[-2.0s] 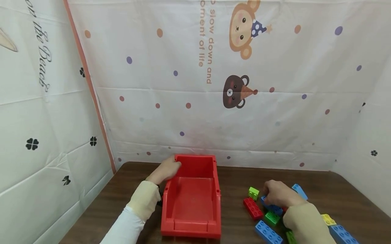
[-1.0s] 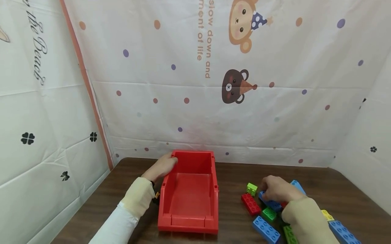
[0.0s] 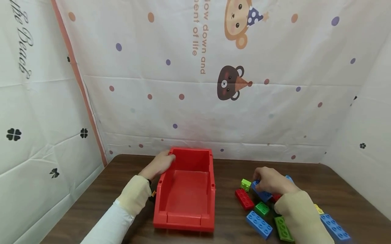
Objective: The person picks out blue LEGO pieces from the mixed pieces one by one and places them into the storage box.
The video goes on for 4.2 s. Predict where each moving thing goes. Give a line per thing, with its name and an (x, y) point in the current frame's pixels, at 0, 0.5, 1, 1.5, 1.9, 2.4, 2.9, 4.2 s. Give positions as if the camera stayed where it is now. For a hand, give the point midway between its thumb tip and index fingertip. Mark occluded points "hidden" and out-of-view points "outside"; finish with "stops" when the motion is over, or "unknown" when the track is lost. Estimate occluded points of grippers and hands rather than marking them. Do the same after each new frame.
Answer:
blue 2x4 LEGO brick: (261, 192) (259, 186) (257, 182) (253, 176) (249, 173) (242, 170) (236, 167) (214, 162)
right hand: (257, 187) (255, 181) (254, 177) (250, 173) (247, 169) (239, 166) (232, 164) (211, 160)

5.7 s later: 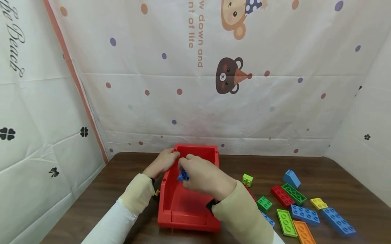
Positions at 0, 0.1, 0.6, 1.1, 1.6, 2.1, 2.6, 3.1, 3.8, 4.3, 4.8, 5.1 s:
blue 2x4 LEGO brick: (184, 176) (182, 179) (177, 191) (175, 195) (176, 197) (178, 200) (178, 203) (178, 204) hidden hidden hidden hidden
right hand: (182, 181) (181, 184) (176, 197) (175, 200) (176, 203) (178, 205) (179, 208) stops

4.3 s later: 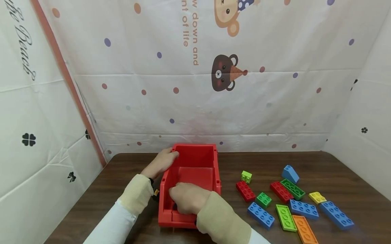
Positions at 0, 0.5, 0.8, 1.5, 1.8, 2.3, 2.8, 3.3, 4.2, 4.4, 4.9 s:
right hand: (178, 212) (178, 211) (177, 208) (174, 211) (175, 214) (175, 213) (174, 212) (174, 209) (172, 207) (172, 206) (172, 203)

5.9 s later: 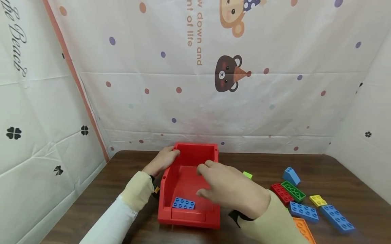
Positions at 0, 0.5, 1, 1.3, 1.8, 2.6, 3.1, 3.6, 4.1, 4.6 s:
right hand: (200, 191) (217, 178) (238, 187) (245, 191) (241, 197) (241, 202) (244, 200) (245, 199) (245, 205) (246, 209)

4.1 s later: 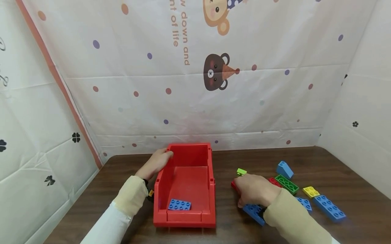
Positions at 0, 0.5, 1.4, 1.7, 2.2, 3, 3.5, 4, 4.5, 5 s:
blue 2x4 LEGO brick: (255, 213) (255, 213) (254, 215) (252, 214) (250, 210) (247, 208) (243, 199) (238, 191) (232, 185) (221, 176)
right hand: (240, 202) (241, 206) (236, 209) (241, 210) (239, 208) (236, 204) (234, 196) (230, 189) (226, 183) (214, 175)

